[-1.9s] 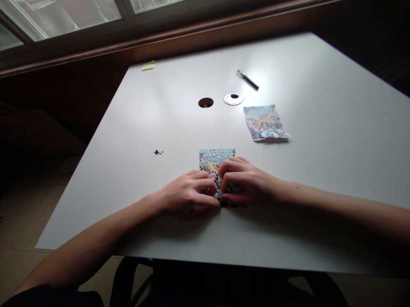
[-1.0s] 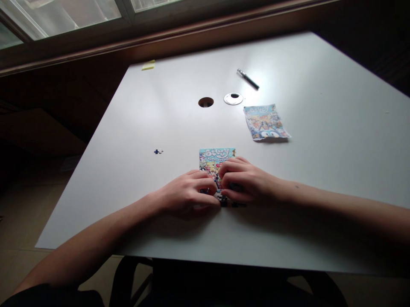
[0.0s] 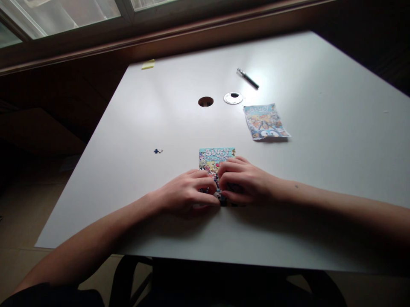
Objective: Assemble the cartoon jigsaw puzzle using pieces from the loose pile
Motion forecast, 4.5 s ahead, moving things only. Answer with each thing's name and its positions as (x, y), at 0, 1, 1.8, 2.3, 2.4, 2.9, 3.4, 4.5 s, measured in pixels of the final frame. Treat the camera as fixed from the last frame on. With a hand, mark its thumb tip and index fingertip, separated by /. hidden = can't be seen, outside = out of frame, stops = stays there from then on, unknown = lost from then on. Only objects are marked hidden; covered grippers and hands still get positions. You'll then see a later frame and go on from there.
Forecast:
blue and white jigsaw piece: (158, 151) (158, 151) (158, 151) (158, 151) (158, 151) (158, 151) (158, 151) (185, 157)
left hand: (211, 206)/(217, 206) (212, 205)/(217, 207) (212, 206)/(217, 206) (212, 206)/(218, 206) (211, 203)/(218, 202) (204, 182)/(211, 181) (182, 159)/(191, 148) (184, 158)/(189, 152)
right hand: (223, 191)/(224, 190) (222, 192)/(225, 190) (223, 191)/(222, 189) (223, 194)/(221, 190) (223, 194)/(221, 190) (223, 194)/(221, 189) (224, 191)/(222, 189) (227, 179)/(225, 180)

